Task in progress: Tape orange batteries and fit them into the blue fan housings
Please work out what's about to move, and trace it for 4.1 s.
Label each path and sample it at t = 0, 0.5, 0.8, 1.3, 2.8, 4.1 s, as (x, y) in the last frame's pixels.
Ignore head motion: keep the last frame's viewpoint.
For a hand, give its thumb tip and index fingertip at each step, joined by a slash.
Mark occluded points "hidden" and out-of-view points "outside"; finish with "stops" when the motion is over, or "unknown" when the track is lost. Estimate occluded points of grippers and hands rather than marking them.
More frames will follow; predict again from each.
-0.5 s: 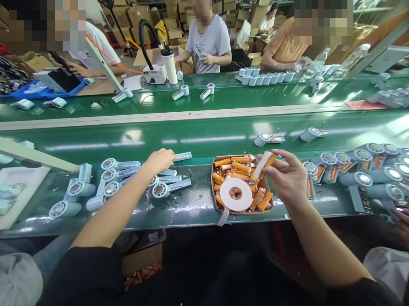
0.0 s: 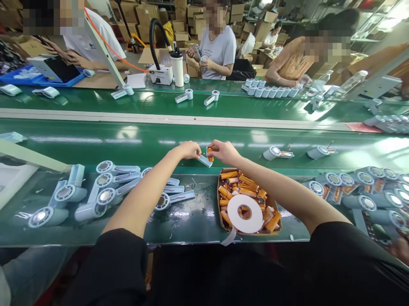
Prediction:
white tape roll: (245, 213) (245, 213) (245, 213) (233, 209) (240, 207) (240, 207)
blue fan housing: (201, 158) (204, 157) (213, 150) (273, 154) stops
orange battery: (210, 154) (207, 161) (217, 151) (280, 150) stops
orange battery: hidden hidden hidden hidden (327, 208) (229, 145)
left hand: (197, 158)/(198, 159) (203, 149)/(203, 150) (214, 160)/(215, 149) (225, 220)/(234, 215) (207, 205)/(207, 192) unknown
right hand: (207, 154)/(207, 150) (203, 163)/(202, 158) (222, 161)/(217, 157) (243, 271)/(240, 274) (323, 204)/(326, 189) (220, 148)/(216, 141)

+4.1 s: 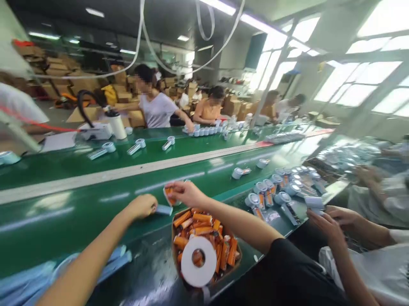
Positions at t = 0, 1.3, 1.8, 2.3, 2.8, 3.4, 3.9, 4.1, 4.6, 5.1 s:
white tape roll: (199, 260) (199, 260) (199, 260) (186, 259) (170, 259) (169, 279) (185, 289) (191, 299) (188, 304) (204, 303)
blue fan housing: hidden (169, 205) (163, 198) (176, 208) stops
orange battery: (171, 195) (178, 207) (171, 199) (180, 196) stops
orange battery: hidden hidden hidden hidden hidden hidden (225, 263) (216, 275) (206, 284) (222, 265)
right hand: (166, 198)/(163, 190) (159, 202)/(162, 199) (178, 209)/(174, 205) (248, 254)/(237, 254) outside (202, 233)/(195, 228) (214, 260)/(213, 246) (217, 272)/(219, 277) (213, 290)/(198, 259) (219, 250)/(218, 236)

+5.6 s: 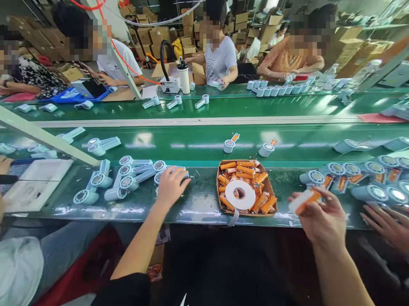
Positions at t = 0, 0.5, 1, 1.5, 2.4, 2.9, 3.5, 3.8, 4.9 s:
white tape roll: (240, 195) (240, 195) (240, 195) (240, 195) (231, 186) (214, 182) (215, 192) (215, 194) (243, 238)
blue fan housing: (167, 178) (208, 145) (213, 149) (214, 150) (241, 146) stops
orange battery: (305, 201) (248, 142) (217, 140) (214, 147) (244, 153) stops
orange battery: hidden hidden hidden hidden hidden hidden (251, 205) (281, 198) (275, 192)
left hand: (190, 178)/(191, 174) (199, 151)/(204, 152) (209, 152)/(210, 152) (212, 143)/(213, 143) (225, 196)/(229, 189) (208, 195)/(216, 188) (207, 201)/(218, 197) (202, 200)/(215, 198) (233, 233)/(239, 231)
right hand: (300, 198)/(311, 188) (246, 148)/(252, 143) (217, 145)/(217, 141) (215, 154)/(214, 150) (246, 219)/(239, 214) (246, 171)/(241, 167) (241, 189)/(235, 185) (265, 187)/(263, 180) (269, 183)/(275, 174)

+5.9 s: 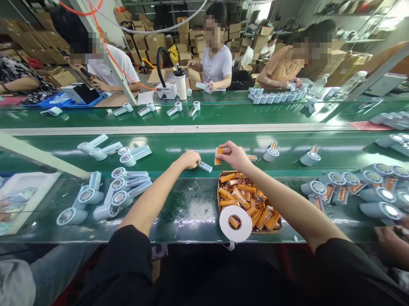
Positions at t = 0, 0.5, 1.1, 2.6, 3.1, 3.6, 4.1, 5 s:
white tape roll: (235, 224) (235, 224) (236, 223) (217, 223) (222, 224) (247, 209) stops
blue fan housing: (201, 165) (203, 165) (253, 162) stops
blue fan housing: (129, 194) (129, 194) (129, 194) (129, 194) (129, 194) (129, 194) (173, 177) (206, 165)
orange battery: (219, 156) (207, 164) (262, 160) stops
orange battery: hidden hidden hidden (236, 220) (242, 214) (308, 184) (324, 201) (209, 164)
left hand: (196, 166)/(199, 167) (204, 159)/(204, 160) (227, 230)/(236, 215) (205, 222)/(212, 224) (210, 226)/(219, 225) (216, 207)/(221, 194) (169, 179)/(175, 179) (206, 157)/(207, 159)
right hand: (215, 157)/(218, 150) (206, 169)/(204, 164) (267, 212)/(259, 210) (230, 204)/(226, 207) (232, 213)/(226, 198) (305, 178)/(313, 168) (311, 197)/(337, 195) (210, 167)/(207, 163)

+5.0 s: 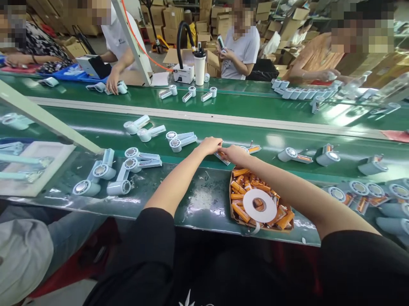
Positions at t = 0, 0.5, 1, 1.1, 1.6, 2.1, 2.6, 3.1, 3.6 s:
white tape roll: (259, 205) (259, 205) (259, 205) (260, 204) (233, 193) (245, 217) (249, 225) (258, 215) (258, 215)
blue fan housing: (219, 156) (227, 156) (243, 152) stops
blue fan housing: (183, 142) (183, 142) (183, 142) (183, 142) (183, 142) (183, 142) (183, 142) (213, 145) (213, 155)
orange battery: (223, 155) (231, 158) (251, 150) stops
orange battery: hidden hidden hidden hidden hidden (276, 206) (279, 213) (310, 192) (236, 148)
left hand: (219, 148)/(219, 149) (222, 147)/(220, 147) (254, 192)/(257, 181) (252, 214)/(259, 204) (221, 204)/(231, 198) (224, 216)/(240, 222) (240, 236)/(248, 231) (217, 151)/(217, 148) (205, 155)/(205, 158)
right hand: (222, 158)/(218, 153) (227, 154)/(223, 153) (283, 187)/(283, 200) (286, 211)/(283, 223) (262, 224)/(261, 220) (272, 203)/(261, 196) (276, 207)/(276, 197) (303, 192)/(311, 180) (230, 150)/(230, 141)

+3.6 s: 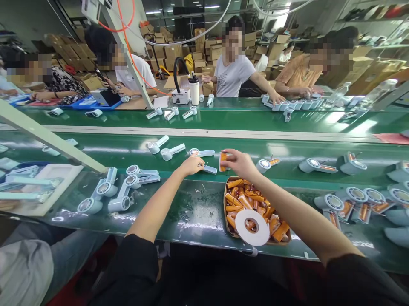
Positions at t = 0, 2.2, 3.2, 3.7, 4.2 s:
white tape roll: (252, 226) (215, 194) (225, 208) (229, 224) hidden
blue fan housing: (205, 168) (240, 166) stops
orange battery: (223, 162) (249, 174) stops
orange battery: hidden hidden (252, 205) (250, 220) (291, 198)
left hand: (202, 168)/(201, 171) (212, 208)/(217, 200) (213, 216)/(227, 216) (222, 225)/(232, 235) unknown
right hand: (221, 163)/(221, 155) (234, 271)/(239, 283) (251, 212)/(252, 196) (249, 236)/(244, 213) (290, 203)/(294, 195)

